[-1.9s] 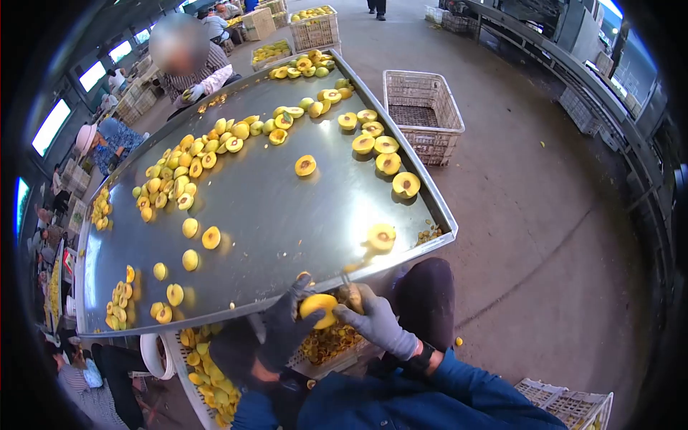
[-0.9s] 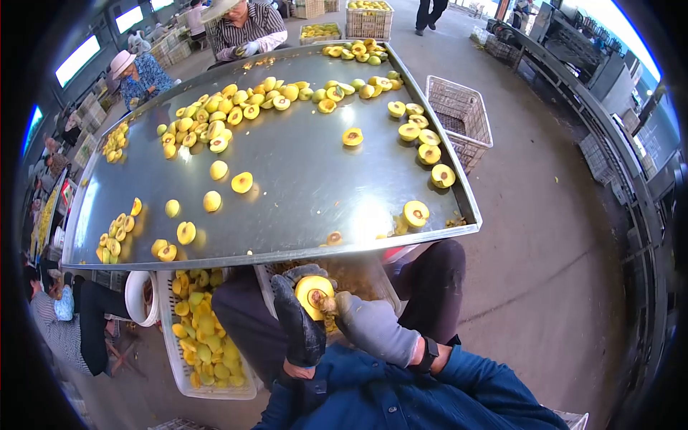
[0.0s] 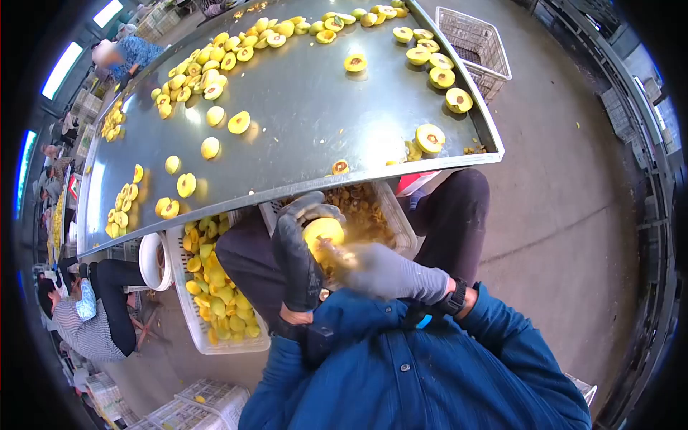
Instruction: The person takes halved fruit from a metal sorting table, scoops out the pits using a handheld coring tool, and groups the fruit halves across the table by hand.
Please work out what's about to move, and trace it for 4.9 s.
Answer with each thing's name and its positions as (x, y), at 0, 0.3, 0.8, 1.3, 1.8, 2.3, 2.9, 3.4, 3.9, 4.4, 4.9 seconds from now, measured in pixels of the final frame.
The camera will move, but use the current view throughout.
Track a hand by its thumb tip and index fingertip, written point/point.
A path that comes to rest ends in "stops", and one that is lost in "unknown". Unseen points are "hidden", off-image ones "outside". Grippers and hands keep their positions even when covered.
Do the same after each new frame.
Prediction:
handheld coring tool: (338, 255) (336, 265) (378, 252) (380, 247) (354, 167) (342, 227) (350, 234) (361, 257) (359, 229) (385, 244) (381, 243)
yellow peach half: (324, 238) (326, 241) (228, 252) hidden hidden hidden hidden hidden hidden hidden hidden
yellow peach half: (239, 123) (239, 123) (239, 123) (238, 120) (319, 181) (325, 217) (339, 223) (344, 221) (295, 220) hidden hidden
yellow peach half: (186, 185) (186, 185) (186, 185) (186, 185) (186, 185) (186, 185) (186, 185) (186, 185) (186, 185) (186, 185) (291, 133)
left hand: (289, 214)/(322, 202) (279, 212)/(326, 208) (206, 244)/(217, 232) (234, 124)/(222, 111) (321, 172)/(308, 141) (285, 198)/(295, 170) (309, 193)/(309, 168) (303, 192)/(328, 169) (267, 207)/(273, 183) (173, 205)/(160, 200) (296, 141)/(292, 124)
right hand: (342, 275)/(341, 264) (339, 290)/(340, 294) (386, 261)/(393, 254) (382, 256)/(390, 250) (344, 181)/(343, 176) (352, 246)/(358, 231) (364, 259)/(368, 240) (364, 280)/(363, 285) (370, 242)/(376, 237) (388, 252)/(397, 246) (385, 253)/(392, 250)

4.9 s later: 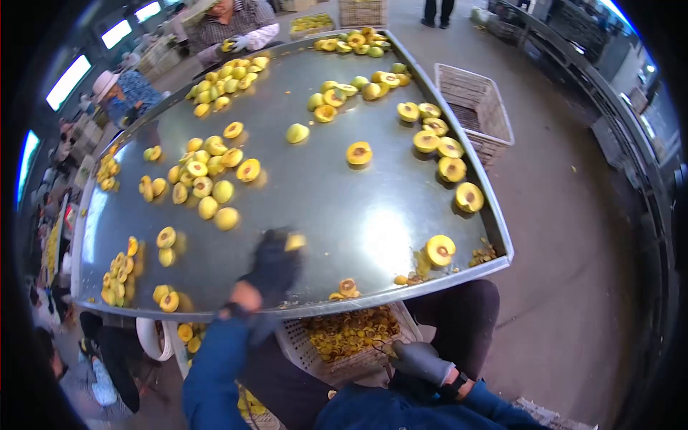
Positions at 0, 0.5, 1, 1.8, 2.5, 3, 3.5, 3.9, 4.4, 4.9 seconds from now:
handheld coring tool: (388, 349) (393, 346) (382, 349) (414, 337) (348, 366) (357, 377) (368, 399) (380, 358) (380, 349) (361, 349)
yellow peach half: (294, 242) (439, 176) stops
yellow peach half: (226, 218) (226, 218) (257, 254) (376, 357) (333, 364) (345, 370) (351, 372) (230, 363) hidden hidden
yellow peach half: (208, 207) (208, 207) (208, 207) (208, 207) (208, 207) (208, 207) (208, 207) (208, 207) (233, 211) (275, 296)
left hand: (299, 253)/(294, 233) (433, 179)/(426, 151) (273, 203)/(275, 186) (378, 371)/(375, 340) (306, 377)/(326, 343) (326, 387)/(343, 355) (324, 385)/(356, 359) (217, 368)/(216, 352) (241, 209)/(226, 202) (279, 292)/(274, 279)
right hand: (393, 360)/(399, 354) (392, 356)/(401, 351) (387, 359)/(390, 357) (405, 357)/(388, 351) (361, 378)/(352, 370) (361, 393)/(367, 380) (371, 417)/(377, 419) (386, 371)/(392, 361) (383, 361)/(390, 354) (363, 363)/(368, 354)

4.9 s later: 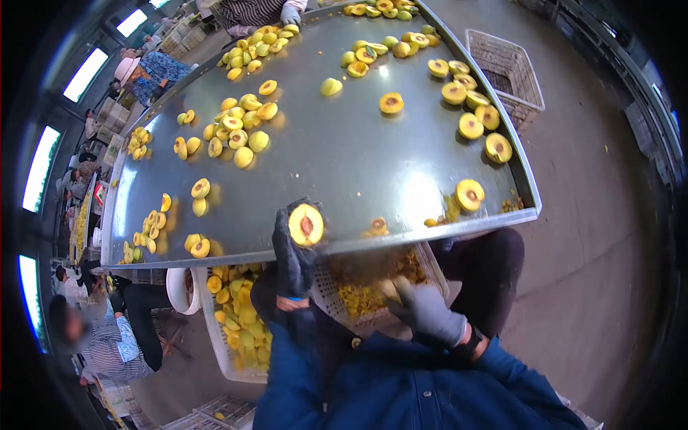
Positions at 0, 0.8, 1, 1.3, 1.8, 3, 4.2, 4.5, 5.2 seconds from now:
handheld coring tool: (387, 288) (374, 305) (375, 310) (389, 334) (384, 344) (405, 304) (406, 292) (417, 286) (383, 305)
yellow peach half: (305, 225) (362, 304) (359, 301) (382, 323) (375, 329) hidden hidden hidden hidden
yellow peach half: (192, 242) (192, 242) (192, 242) (192, 242) (192, 242) (192, 242) (340, 267) (365, 301) (359, 312)
yellow peach half: (200, 247) (200, 247) (200, 247) (200, 247) (200, 247) (200, 247) (296, 226) (304, 227) (304, 227)
left hand: (309, 220)/(305, 210) (326, 306)/(363, 282) (322, 304)/(357, 276) (357, 324)/(392, 304) (336, 321)/(395, 312) (184, 264)/(170, 262) (307, 267)/(331, 230) (374, 314)/(360, 265) (375, 328)/(360, 294)
right hand: (388, 303)/(394, 294) (384, 322)/(385, 312) (384, 332)/(390, 318) (389, 351)/(388, 337) (383, 360)/(381, 356) (408, 314)/(416, 305) (399, 308)/(410, 285) (395, 315)/(392, 292) (403, 317)/(408, 305)

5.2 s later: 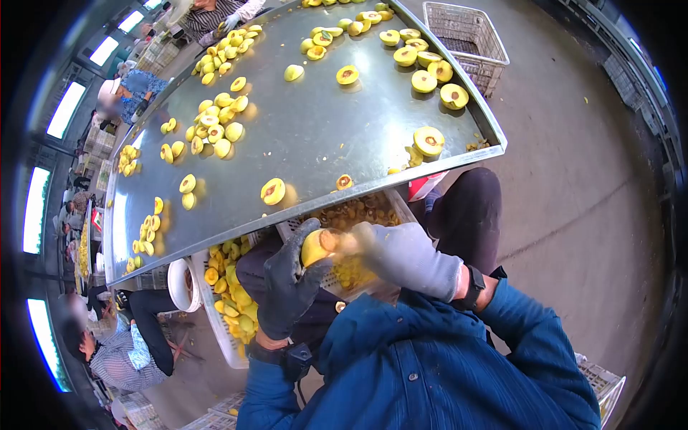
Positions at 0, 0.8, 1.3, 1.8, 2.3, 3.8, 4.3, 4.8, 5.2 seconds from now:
handheld coring tool: (344, 243) (340, 239) (343, 245) (343, 249) (344, 242) (372, 211) (347, 206) (379, 236) (333, 250)
yellow peach half: (316, 247) (314, 255) (306, 255) (305, 266) (307, 264) (333, 235) (315, 236) (302, 227) (301, 240)
left hand: (331, 259)/(313, 226) (316, 265)/(299, 234) (302, 263)/(294, 238) (298, 265)/(306, 240) (301, 269)/(303, 236) (311, 239)/(322, 214) (314, 234)/(311, 210) (270, 237)/(286, 200) (242, 262)/(273, 196)
right hand: (367, 255)/(368, 241) (370, 241)/(372, 234) (368, 248)/(367, 237) (367, 251)/(365, 240) (369, 247)/(369, 236) (354, 241)/(351, 206) (328, 234)/(335, 212) (362, 254)/(371, 226) (337, 273)/(346, 254)

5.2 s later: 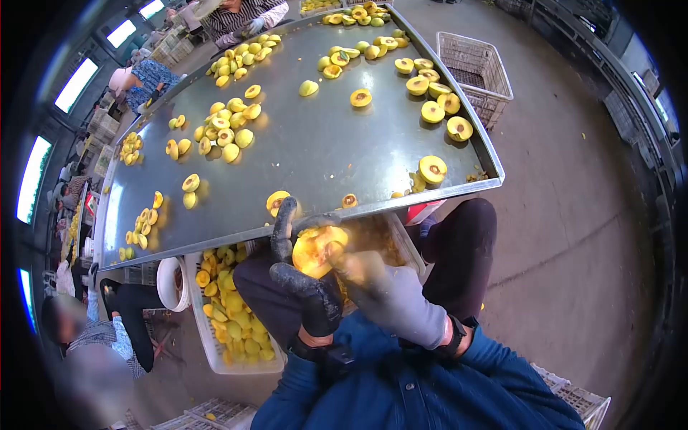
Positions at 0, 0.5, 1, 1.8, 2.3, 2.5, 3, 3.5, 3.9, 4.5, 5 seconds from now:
handheld coring tool: (344, 262) (340, 262) (346, 282) (342, 280) (343, 245) (344, 233) (350, 261) (345, 273) (349, 261) (347, 270) (338, 266)
yellow peach half: (318, 249) (322, 248) (334, 259) (331, 264) (320, 260) (321, 251) (324, 269) (319, 278) (315, 282) (335, 288) (316, 276)
left hand: (262, 264)/(293, 205) (281, 262)/(296, 211) (287, 262)/(322, 211) (302, 255)/(331, 242) (296, 255)/(315, 246) (298, 246)/(305, 237) (322, 270)/(320, 260) (315, 280)/(317, 271) (305, 281)/(319, 283) (327, 292)/(326, 283) (312, 278)/(309, 265)
right hand: (345, 284)/(356, 267) (342, 284)/(354, 268) (350, 304)/(348, 288) (349, 292)/(353, 289) (344, 237)/(344, 229) (336, 237)/(339, 244) (349, 279)/(354, 268) (360, 276)/(362, 271) (366, 267)/(371, 258) (365, 272)/(364, 264) (355, 272)/(355, 263)

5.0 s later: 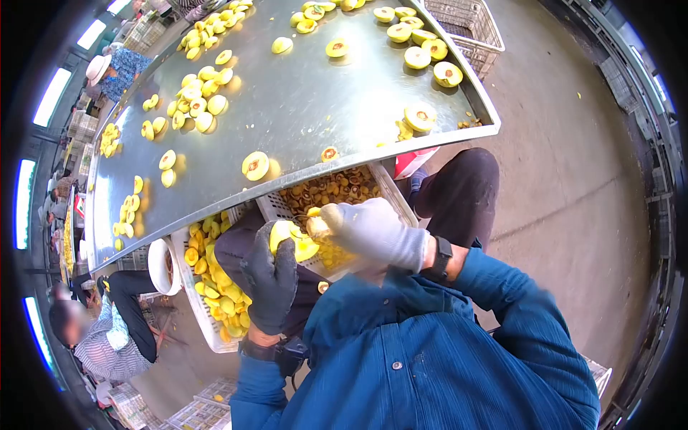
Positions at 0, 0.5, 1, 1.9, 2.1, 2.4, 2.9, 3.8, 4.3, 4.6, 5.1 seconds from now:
handheld coring tool: (318, 226) (312, 216) (327, 212) (334, 197) (321, 204) (314, 208) (331, 191) (371, 235) (364, 235) (320, 151) (318, 185)
yellow peach half: (292, 240) (291, 241) (270, 244) (280, 234) (283, 236) (272, 229) (273, 227) hidden hidden hidden hidden
yellow peach half: (255, 166) (255, 166) (255, 166) (255, 166) (255, 166) (255, 166) (255, 166) (255, 166) (263, 165) (270, 164) (276, 213)
left hand: (288, 242)/(284, 228) (284, 248)/(274, 223) (263, 244)/(273, 228) (276, 245)/(273, 214) (279, 247)/(261, 213) (273, 243)/(257, 211) (276, 236)/(254, 207) (236, 322)/(221, 319) (264, 165)/(251, 155) (270, 154)/(266, 151) (297, 215)/(251, 197)
right hand: (337, 232)/(337, 222) (336, 214)/(336, 209) (344, 214)/(345, 207) (346, 211)/(340, 193) (339, 213)/(335, 194) (333, 219)/(329, 206) (350, 203)/(350, 190) (372, 246)/(375, 234) (365, 244)/(370, 232) (308, 175)/(319, 158) (311, 207)/(326, 188)

